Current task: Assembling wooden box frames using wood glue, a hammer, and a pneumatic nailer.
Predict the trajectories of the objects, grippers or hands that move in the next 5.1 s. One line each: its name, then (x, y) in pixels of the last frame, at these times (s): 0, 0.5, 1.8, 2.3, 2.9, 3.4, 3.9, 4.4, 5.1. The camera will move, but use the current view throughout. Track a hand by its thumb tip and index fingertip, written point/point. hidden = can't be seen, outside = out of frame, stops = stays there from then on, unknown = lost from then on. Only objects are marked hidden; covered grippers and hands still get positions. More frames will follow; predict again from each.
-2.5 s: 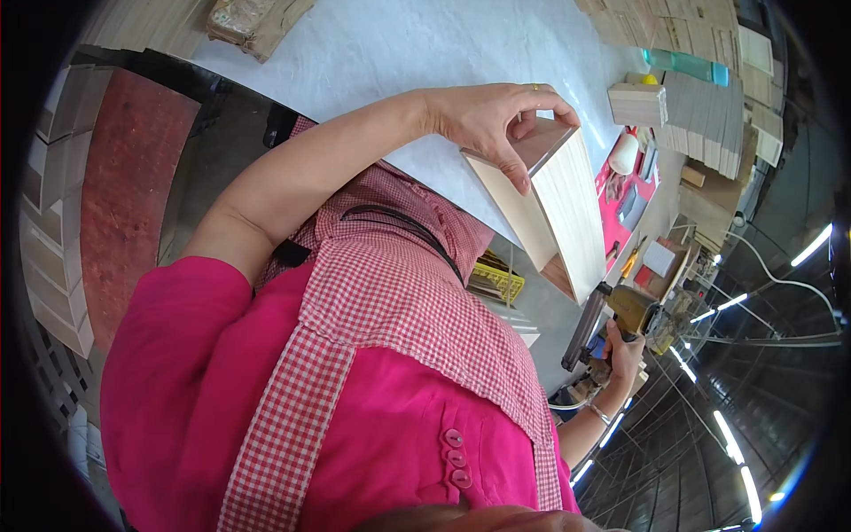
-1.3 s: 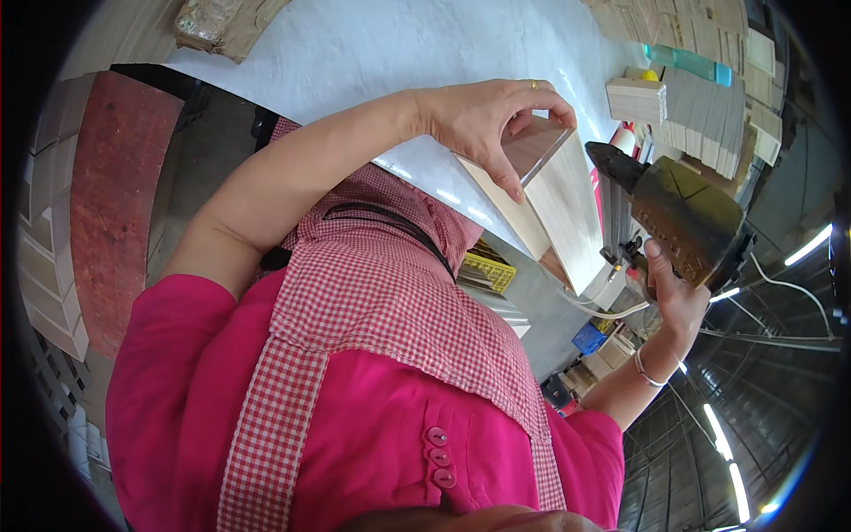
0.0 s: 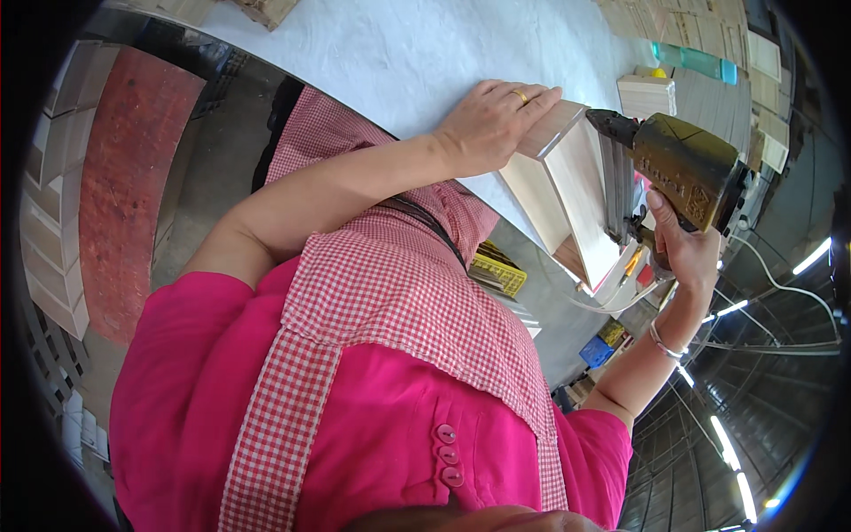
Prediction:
wooden box frame: (561, 193) (562, 193) (546, 189) (670, 130) (692, 145) (689, 147) (698, 145) (722, 172) (701, 162)
pneumatic nail gun: (669, 173) (667, 191) (640, 232) (641, 263) (602, 245) stops
wooden-handled hammer: hidden hidden hidden hidden (633, 284) (633, 284) (633, 284) (633, 284) (617, 267)
left hand: (519, 131)/(557, 92) (519, 124)/(557, 89) (518, 132)/(551, 91) (688, 26)/(744, 20) (750, 105)/(783, 117) (742, 109)/(778, 122) (752, 101)/(781, 118) (780, 132)/(793, 156) (757, 123)/(783, 133)
right hand: (648, 195)/(654, 194) (639, 210)/(660, 185) (620, 250)/(651, 217) (626, 259)/(643, 254) (693, 237)/(697, 204) (765, 256)/(767, 189) (730, 307)/(734, 257) (615, 157)/(619, 161) (594, 253)/(587, 261)

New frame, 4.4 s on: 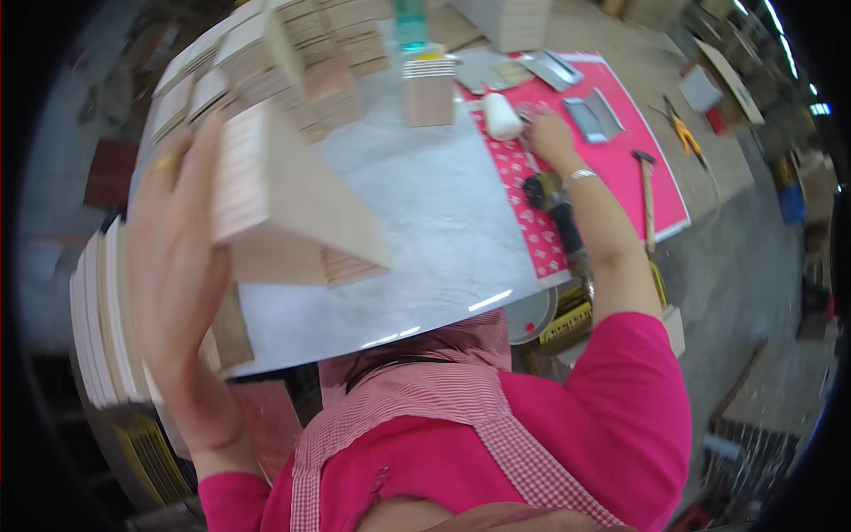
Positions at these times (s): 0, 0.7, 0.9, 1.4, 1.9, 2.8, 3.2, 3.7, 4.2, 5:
wooden box frame: (290, 202) (302, 219) (308, 215) (316, 212) (315, 213) (307, 214) (286, 195) (300, 179) (287, 199) (299, 244)
wooden-handled hammer: (648, 197) (646, 190) (628, 124) (148, 506) (129, 494) (96, 401) (88, 391) (77, 350) (524, 130) (413, 281)
left hand: (191, 208)/(216, 119) (226, 181)/(223, 121) (230, 176)/(229, 111) (248, 165)/(247, 117) (250, 163)/(247, 112) (257, 195)/(230, 109) (262, 224)/(191, 140) (299, 231)/(221, 157) (295, 240)/(294, 191) (354, 310)/(358, 287)
right hand: (526, 130)/(535, 125) (645, 192)/(651, 203) (639, 145)/(644, 139) (547, 192)/(488, 94) (544, 195)/(486, 101) (480, 118)/(427, 37) (436, 150)/(357, 59) (420, 140)/(365, 49) (597, 178)/(601, 137) (453, 296)/(446, 267)

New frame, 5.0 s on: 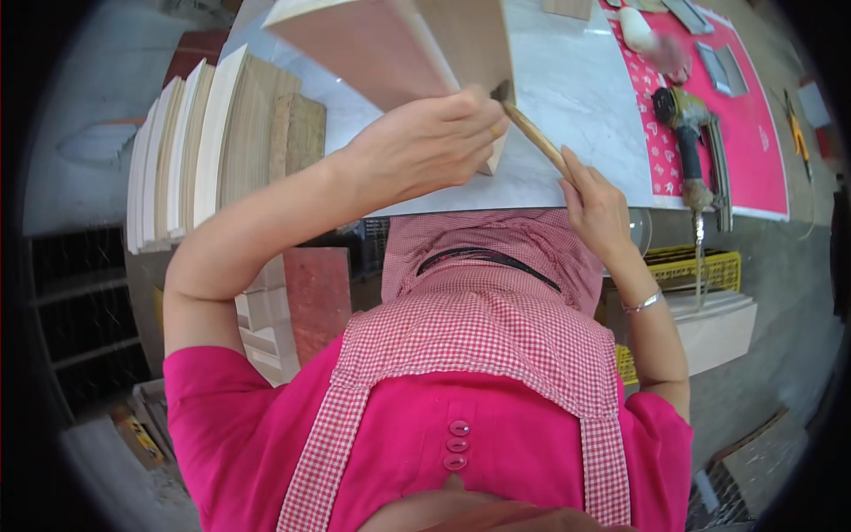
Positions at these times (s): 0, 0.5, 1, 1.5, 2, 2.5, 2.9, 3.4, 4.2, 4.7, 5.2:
wooden box frame: (419, 60) (406, 54) (407, 32) (453, 112) (455, 131) (450, 133) (448, 130) (433, 140) (434, 132) (466, 108) (405, 122)
wooden-handled hammer: (535, 136) (516, 120) (538, 134) (768, 159) (754, 171) stops
white glue bottle with red nozzle: (636, 29) (636, 29) (636, 29) (636, 29) (635, 28) (663, 7) (600, 17) (506, 63) (586, 66) (669, 78) (592, 62)
left hand: (465, 142)/(475, 120) (456, 143)/(477, 130) (455, 133)/(469, 122) (464, 167)/(437, 145) (475, 183)/(459, 161) (463, 196)/(456, 159) (471, 182)/(461, 148) (361, 128)/(347, 105) (414, 176)/(401, 151) (413, 81)/(406, 101) (347, 189)/(336, 170)
right hand: (564, 180)/(565, 144) (553, 175)/(550, 140) (575, 185)/(579, 152) (763, 179)/(767, 183) (639, 37)/(661, 28) (657, 16)/(683, 28) (634, 18)/(627, 26) (540, 54)/(539, 59) (640, 75)/(606, 78) (727, 108)/(684, 94) (658, 73)/(616, 76)

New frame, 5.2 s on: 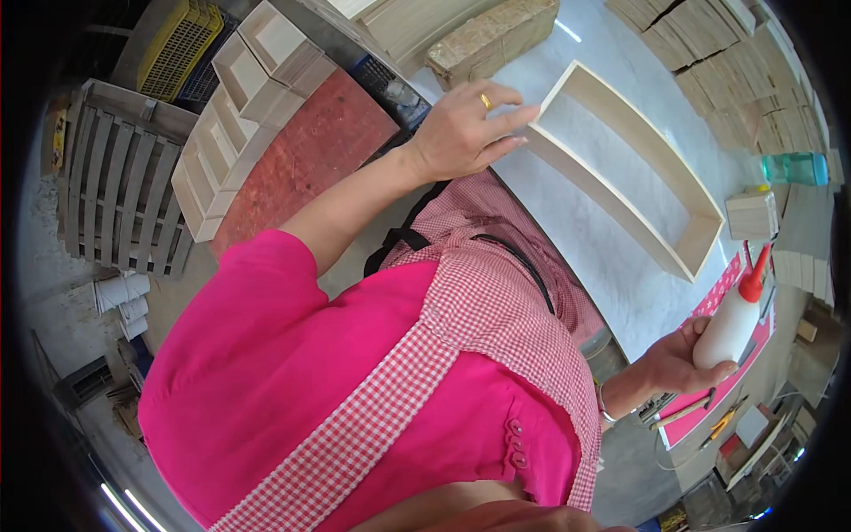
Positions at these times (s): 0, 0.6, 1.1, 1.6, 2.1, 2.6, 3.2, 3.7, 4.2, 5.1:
white glue bottle with red nozzle: (731, 322) (755, 343) (771, 357) (614, 136) (576, 95) (598, 63) (637, 53) (710, 122) (760, 237) (764, 305)
left hand: (514, 131)/(533, 112) (546, 172)/(564, 159) (603, 197)/(628, 192) (587, 233)/(613, 218) (584, 235)/(610, 223) (588, 232)/(616, 219) (588, 232)/(618, 218) (586, 228)/(615, 216) (582, 228)/(613, 212) (577, 225)/(609, 208)
right hand: (736, 366)/(721, 325) (730, 401)/(725, 357) (742, 410)/(750, 366) (643, 207)/(678, 192) (618, 176)/(657, 161) (639, 144)/(672, 143) (665, 115)/(693, 125) (709, 183)/(729, 195) (736, 258)/(748, 271) (741, 308)/(748, 322)

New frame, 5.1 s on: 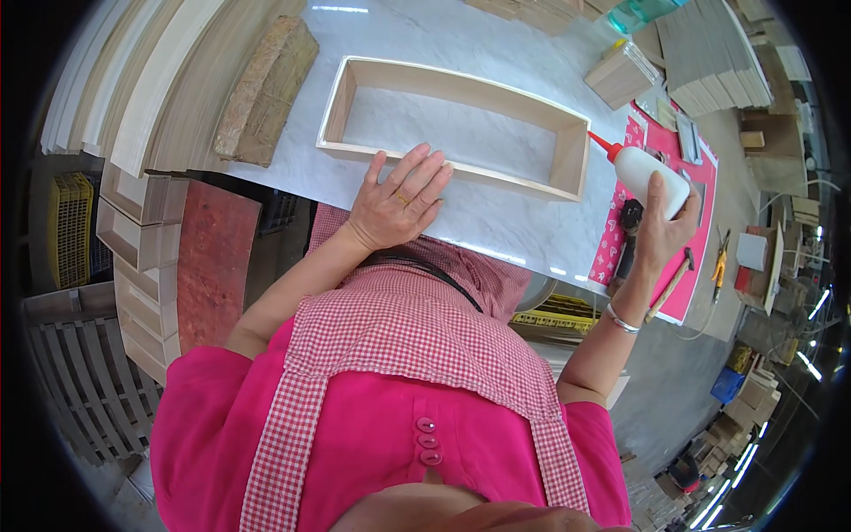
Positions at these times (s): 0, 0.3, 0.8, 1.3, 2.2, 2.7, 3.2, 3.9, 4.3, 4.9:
white glue bottle with red nozzle: (646, 177) (645, 206) (636, 236) (400, 144) (552, 200) (622, 235) (639, 240) (651, 138) (644, 146) (644, 146)
thin plywood panel: hidden hidden hidden hidden hidden hidden hidden hidden (602, 392) (587, 402)
left hand: (435, 201)/(448, 169) (435, 199)/(449, 167) (438, 200)/(453, 169) (440, 210)/(455, 186) (437, 209)/(451, 195) (433, 211)/(447, 194) unknown
right hand: (655, 173)/(673, 179) (654, 201)/(672, 204) (654, 238)/(666, 233) (421, 130)/(457, 107) (574, 188)/(595, 179) (638, 228)/(651, 226) (654, 235)/(663, 237) (639, 137)/(656, 153) (683, 298)/(678, 300) (591, 381)/(588, 410)

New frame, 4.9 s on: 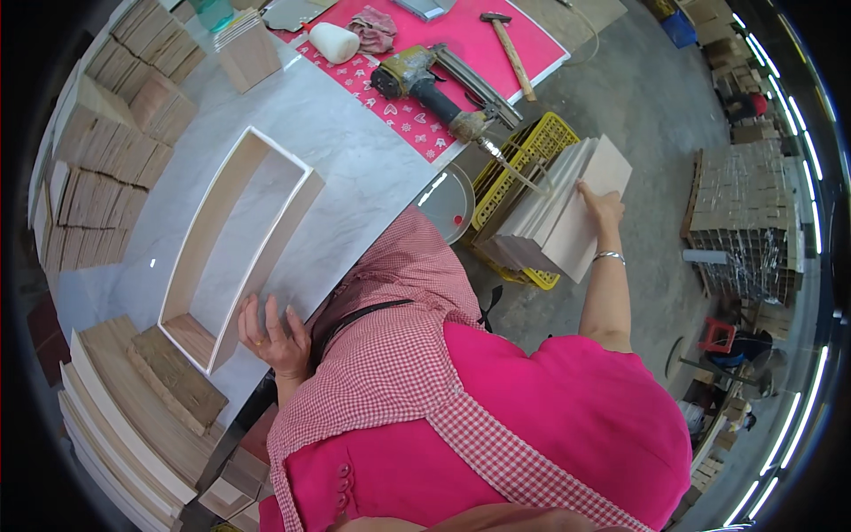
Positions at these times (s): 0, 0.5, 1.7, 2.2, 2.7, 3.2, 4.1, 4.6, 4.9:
pneumatic nail gun: (439, 90) (439, 90) (439, 90) (439, 90) (439, 90) (439, 90) (439, 90) (431, 78) (427, 56)
thin plywood panel: (589, 206) (249, 294) (207, 292) (214, 281) (236, 241) (229, 250) stops
left hand: (284, 309)/(269, 297) (233, 330)/(244, 302) (219, 364)/(210, 363) (218, 368)/(208, 367) (217, 369)/(210, 369) (218, 372)/(210, 370) (299, 207)/(251, 181) (297, 205)/(254, 179) (296, 203)/(255, 174)
right hand: (577, 184)/(610, 197) (354, 263)/(254, 215) (270, 217)/(196, 207) (275, 224)/(200, 214) (285, 135)/(276, 118) (328, 162)/(328, 156) (340, 160)/(336, 149) (432, 100)/(439, 68) (425, 84)/(428, 67)

